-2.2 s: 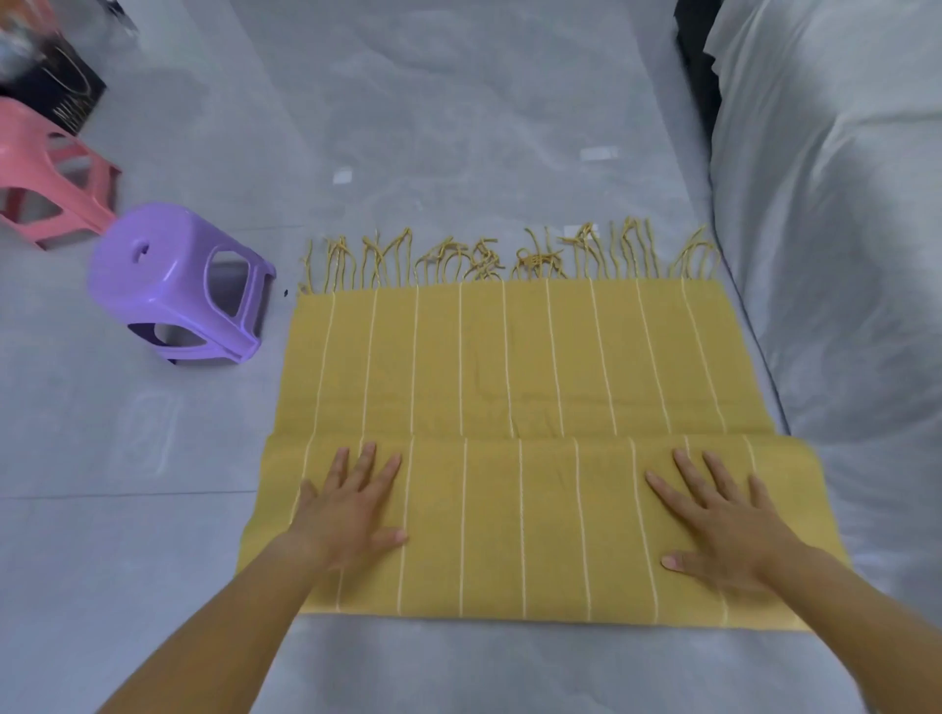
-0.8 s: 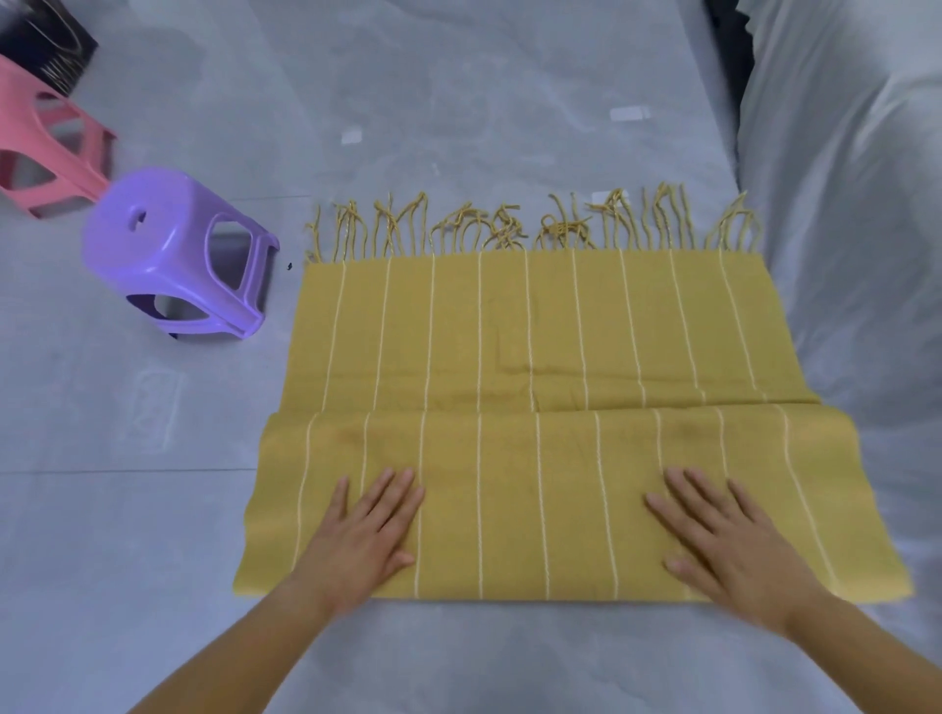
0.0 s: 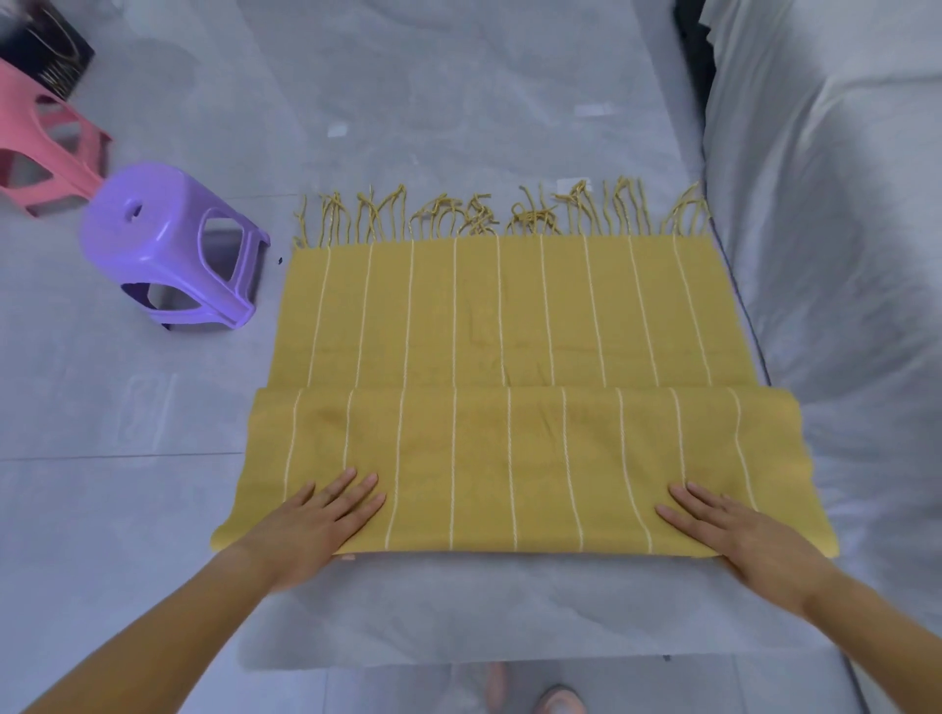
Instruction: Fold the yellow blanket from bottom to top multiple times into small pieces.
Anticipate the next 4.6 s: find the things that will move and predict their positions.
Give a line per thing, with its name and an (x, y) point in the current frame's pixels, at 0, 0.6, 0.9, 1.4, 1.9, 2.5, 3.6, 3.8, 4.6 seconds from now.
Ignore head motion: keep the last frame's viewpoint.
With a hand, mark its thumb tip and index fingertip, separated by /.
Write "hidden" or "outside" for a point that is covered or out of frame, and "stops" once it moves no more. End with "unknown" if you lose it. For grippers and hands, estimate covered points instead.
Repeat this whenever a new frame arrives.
yellow striped blanket with fringe: (515, 397) (512, 484) (506, 443) (506, 419) (517, 427) (517, 452) (529, 387) (524, 390) (515, 393)
left hand: (359, 548)/(376, 486) (317, 618)/(342, 553) (325, 450)/(326, 400) (382, 443)/(359, 338) (381, 572)/(395, 462) (364, 543)/(406, 489) (415, 398)/(386, 325) (427, 397)/(395, 345) (412, 333)/(397, 316)
right hand: (728, 563)/(660, 502) (801, 637)/(740, 546) (745, 471)/(698, 411) (635, 439)/(644, 343) (650, 556)/(627, 464) (656, 549)/(636, 490) (607, 414)/(620, 338) (590, 418)/(608, 351) (617, 328)/(631, 322)

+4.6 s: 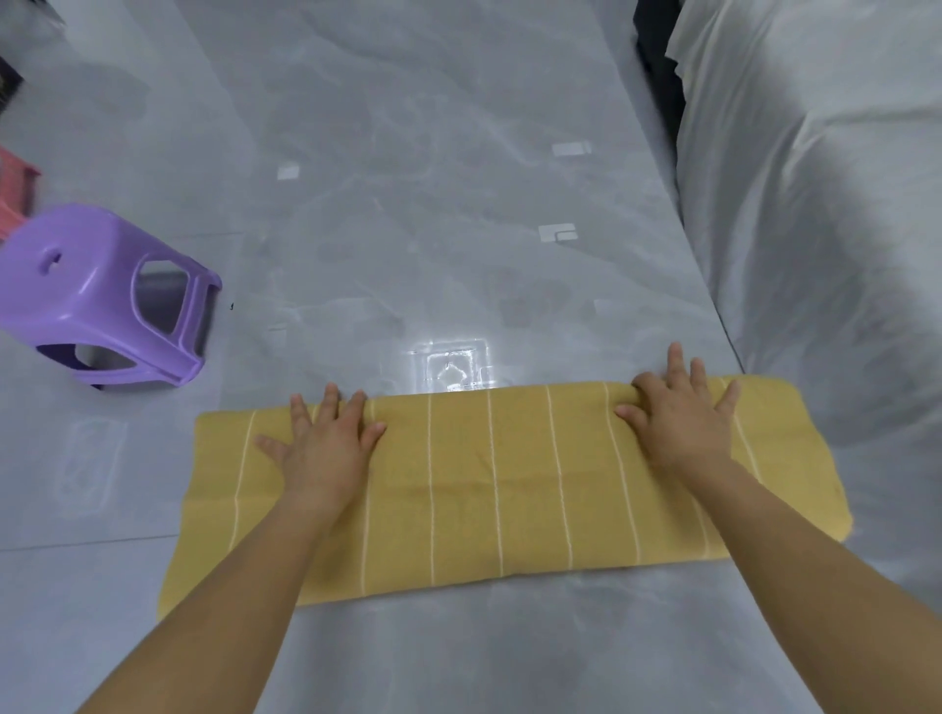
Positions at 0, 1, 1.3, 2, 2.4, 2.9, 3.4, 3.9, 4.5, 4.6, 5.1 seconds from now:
yellow striped blanket with fringe: (505, 483) (492, 479) (496, 480) (507, 479) (506, 475) (505, 476) (495, 480) (496, 478) (547, 462) (570, 457) (597, 453)
left hand: (379, 416)/(361, 392) (428, 451)/(402, 396) (438, 453)/(416, 404) (442, 463)/(423, 418) (406, 485)/(392, 438) (292, 530)/(241, 496) (253, 480)/(234, 495) (260, 493)/(205, 490) (336, 449)/(317, 449) (381, 449)/(370, 444) (447, 458)/(439, 449)
right hand: (619, 400)/(633, 390) (540, 428)/(570, 370) (520, 444)/(547, 383) (468, 467)/(496, 409) (472, 465)/(499, 394) (421, 522)/(430, 445) (384, 552)/(392, 483) (387, 552)/(396, 479) (422, 507)/(427, 430) (438, 494)/(442, 428) (447, 424)/(442, 444)

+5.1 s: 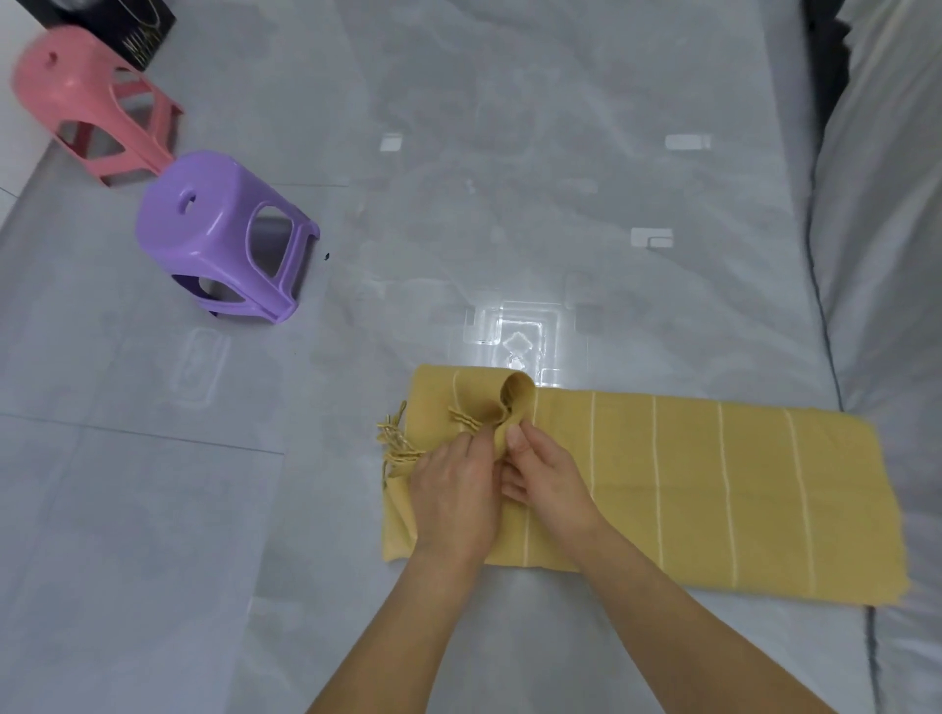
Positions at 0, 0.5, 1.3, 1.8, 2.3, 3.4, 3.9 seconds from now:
left hand: (495, 456)/(490, 445) (447, 427)/(429, 372) (582, 441)/(559, 392) (577, 446)/(569, 398) (588, 459)/(574, 408) (728, 460)/(671, 390) (694, 445)/(642, 374)
right hand: (501, 428)/(493, 444) (517, 422)/(511, 430) (610, 443)/(594, 440) (587, 477)/(617, 429) (607, 480)/(629, 438) (861, 462)/(857, 479) (741, 451)/(764, 437)

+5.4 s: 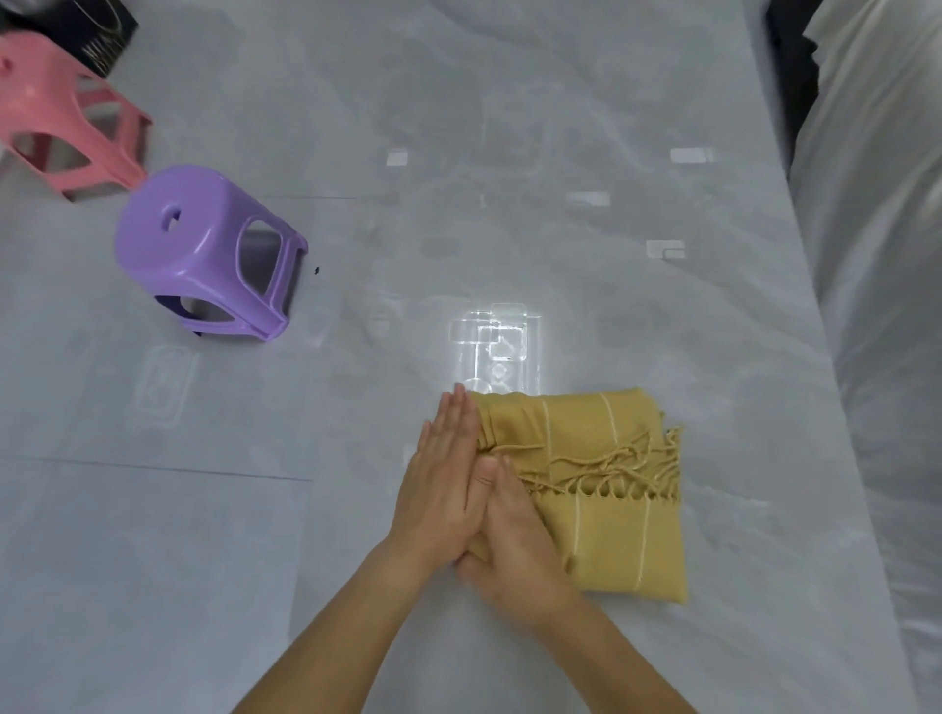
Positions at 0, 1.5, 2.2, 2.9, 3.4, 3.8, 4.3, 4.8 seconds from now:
yellow striped blanket with fringe: (571, 493) (567, 487) (577, 487) (564, 485) (564, 484) (572, 487) (594, 503) (823, 666)
left hand: (494, 449)/(471, 391) (555, 459)/(523, 414) (540, 452)/(505, 404) (660, 487)/(620, 411) (642, 474)/(592, 400) (559, 446)/(509, 391) (573, 463)/(514, 403) (842, 603)/(839, 505)
right hand: (443, 536)/(462, 450) (583, 469)/(598, 417) (639, 410)/(636, 362) (659, 412)/(680, 415) (625, 407)/(634, 378) (635, 436)/(667, 392) (626, 484)/(684, 431) (847, 683)/outside

